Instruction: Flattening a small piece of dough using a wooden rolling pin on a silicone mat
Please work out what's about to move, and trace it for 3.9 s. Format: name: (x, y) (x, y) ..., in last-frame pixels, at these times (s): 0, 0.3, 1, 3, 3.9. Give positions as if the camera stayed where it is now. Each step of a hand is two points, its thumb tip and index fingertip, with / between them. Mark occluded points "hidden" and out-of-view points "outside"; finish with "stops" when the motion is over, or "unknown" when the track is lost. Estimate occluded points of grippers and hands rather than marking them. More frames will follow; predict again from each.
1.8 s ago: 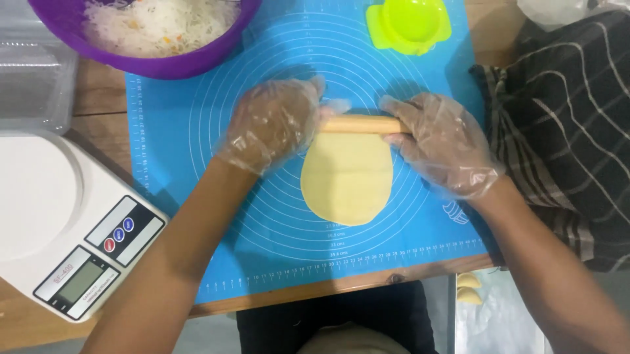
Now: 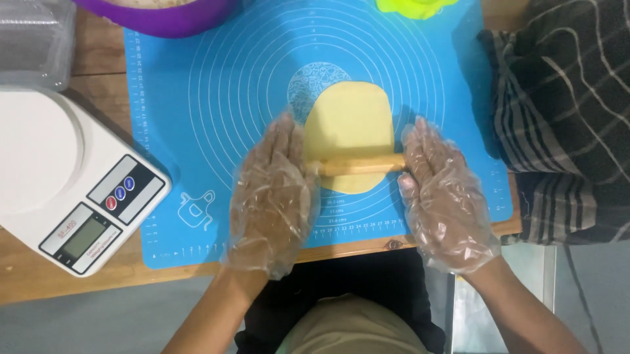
wooden rolling pin: (358, 164) (354, 179) (353, 207) (435, 112) (350, 186)
flat pale yellow dough: (349, 137) (349, 137) (349, 137) (339, 165) (338, 160)
left hand: (315, 174)/(297, 124) (315, 206)/(301, 154) (325, 227)/(310, 196) (287, 168)/(296, 143) (319, 176)/(301, 116)
right hand: (401, 181)/(404, 134) (450, 165)/(425, 144) (412, 210)/(401, 180) (431, 141)/(438, 107) (391, 197)/(386, 165)

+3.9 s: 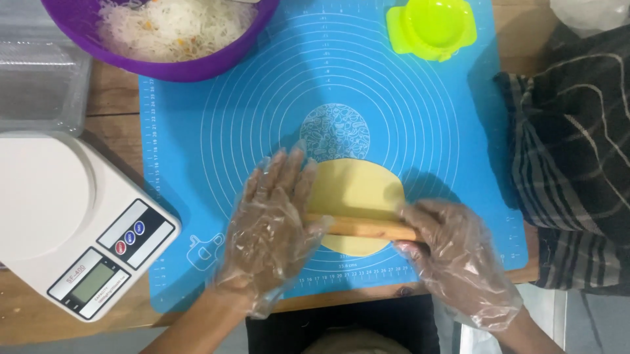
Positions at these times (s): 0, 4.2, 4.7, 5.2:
wooden rolling pin: (362, 229) (357, 218) (362, 255) (354, 278)
left hand: (331, 220)/(314, 158) (320, 211)/(299, 163) (322, 282)/(304, 233) (242, 242)/(287, 249)
right hand: (404, 240)/(400, 206) (454, 175)/(435, 158) (413, 282)/(425, 223) (420, 279)/(414, 256)

